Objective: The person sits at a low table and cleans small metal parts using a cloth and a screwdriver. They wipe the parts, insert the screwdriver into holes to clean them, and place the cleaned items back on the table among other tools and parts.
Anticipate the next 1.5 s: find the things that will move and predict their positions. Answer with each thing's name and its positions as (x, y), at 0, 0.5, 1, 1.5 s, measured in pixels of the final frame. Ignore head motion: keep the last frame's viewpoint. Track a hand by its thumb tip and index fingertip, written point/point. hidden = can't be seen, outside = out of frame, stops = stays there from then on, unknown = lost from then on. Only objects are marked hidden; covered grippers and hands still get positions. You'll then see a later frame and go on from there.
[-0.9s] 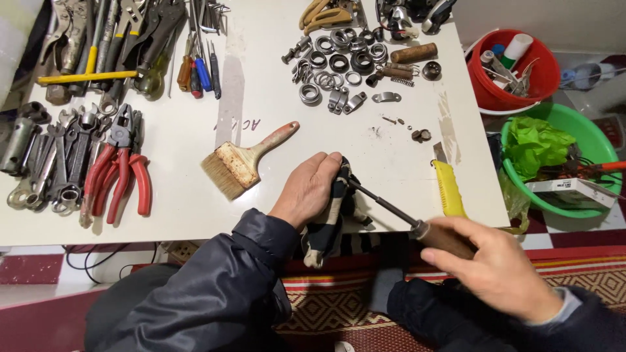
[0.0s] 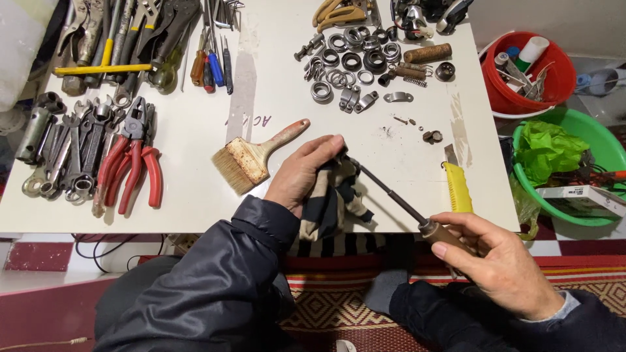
wooden-handled screwdriver: (416, 217) (435, 194) (366, 130) (377, 122)
black and beige striped cloth: (329, 200) (343, 198) (341, 206) (333, 189)
small dark metal part: (344, 160) (352, 161) (357, 168) (361, 164)
left hand: (339, 140)/(342, 138) (333, 154)/(339, 159) (341, 157)/(342, 164) (315, 133)/(319, 126)
right hand: (437, 251)/(430, 221) (425, 242)/(431, 233) (356, 180)/(374, 167) (358, 175)/(376, 155)

